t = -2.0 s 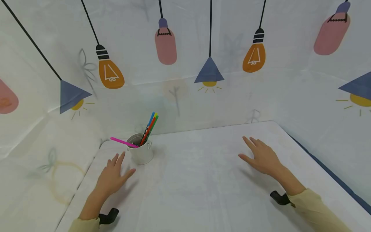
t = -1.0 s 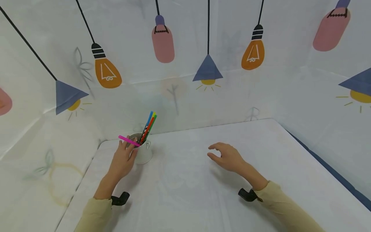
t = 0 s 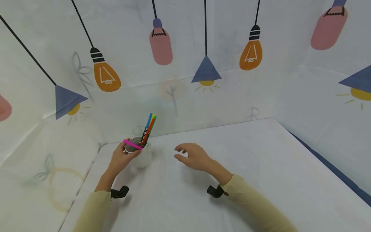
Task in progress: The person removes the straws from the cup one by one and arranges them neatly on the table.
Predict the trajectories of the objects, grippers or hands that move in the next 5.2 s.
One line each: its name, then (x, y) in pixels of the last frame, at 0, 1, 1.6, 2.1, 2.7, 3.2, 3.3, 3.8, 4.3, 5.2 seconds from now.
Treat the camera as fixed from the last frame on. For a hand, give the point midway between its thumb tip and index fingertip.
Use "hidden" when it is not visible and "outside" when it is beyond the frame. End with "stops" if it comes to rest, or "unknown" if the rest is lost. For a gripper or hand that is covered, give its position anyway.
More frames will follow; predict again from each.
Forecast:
pink straw: (133, 144) (133, 146) (130, 148) (140, 141) (166, 137) (174, 149) (174, 150) (173, 156) stops
left hand: (133, 146) (129, 145) (129, 144) (131, 142) (139, 141) (140, 143) (139, 144) (138, 144) stops
right hand: (174, 156) (130, 148) (126, 149) (137, 142) (167, 126) (172, 131) (172, 132) (172, 139) (172, 142) (172, 145)

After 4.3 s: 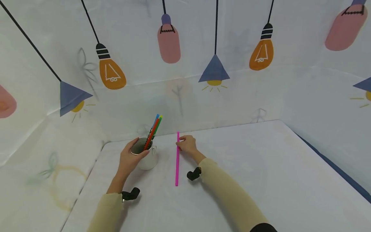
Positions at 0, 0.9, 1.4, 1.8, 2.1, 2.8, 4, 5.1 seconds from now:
green straw: (154, 133) (154, 133) (154, 133) (154, 133) (154, 133) (154, 133) (154, 133) (150, 125)
right hand: (177, 142) (177, 146) (177, 146) (176, 146) (176, 146) (168, 135) (153, 134) (151, 112)

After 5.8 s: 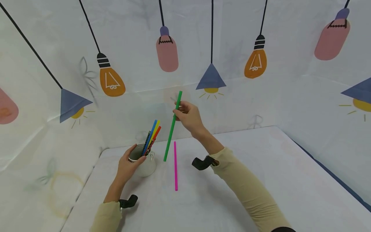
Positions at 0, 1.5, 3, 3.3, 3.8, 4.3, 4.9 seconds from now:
green straw: (173, 126) (185, 155) (183, 165) stops
right hand: (173, 107) (183, 138) (182, 150) stops

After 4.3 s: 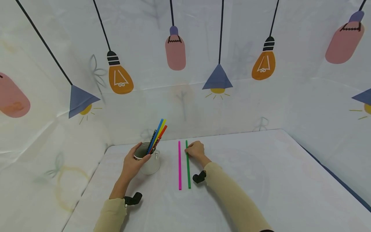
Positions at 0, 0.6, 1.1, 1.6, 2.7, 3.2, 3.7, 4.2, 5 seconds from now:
red-orange straw: (159, 139) (159, 139) (159, 139) (159, 139) (159, 139) (159, 139) (157, 141) (154, 145) (186, 138)
right hand: (187, 151) (187, 152) (187, 152) (187, 152) (182, 146) (160, 141) (153, 141) (153, 143) (197, 122)

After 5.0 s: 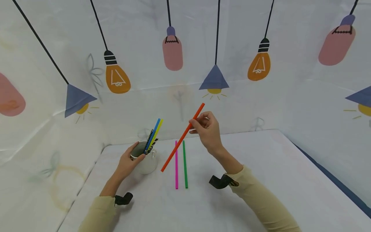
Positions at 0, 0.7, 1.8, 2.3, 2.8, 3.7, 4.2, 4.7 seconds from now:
red-orange straw: (183, 137) (196, 149) (193, 160) (190, 161) (189, 162) (189, 162) (189, 162) (196, 155)
right hand: (193, 121) (195, 133) (192, 148) stops

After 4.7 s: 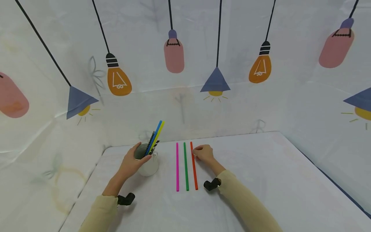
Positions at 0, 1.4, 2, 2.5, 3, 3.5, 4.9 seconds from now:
yellow straw: (157, 137) (157, 137) (156, 138) (156, 138) (156, 138) (162, 134) (213, 152)
right hand: (193, 152) (156, 140) (157, 138) (157, 135) (156, 134) (164, 128) (211, 130)

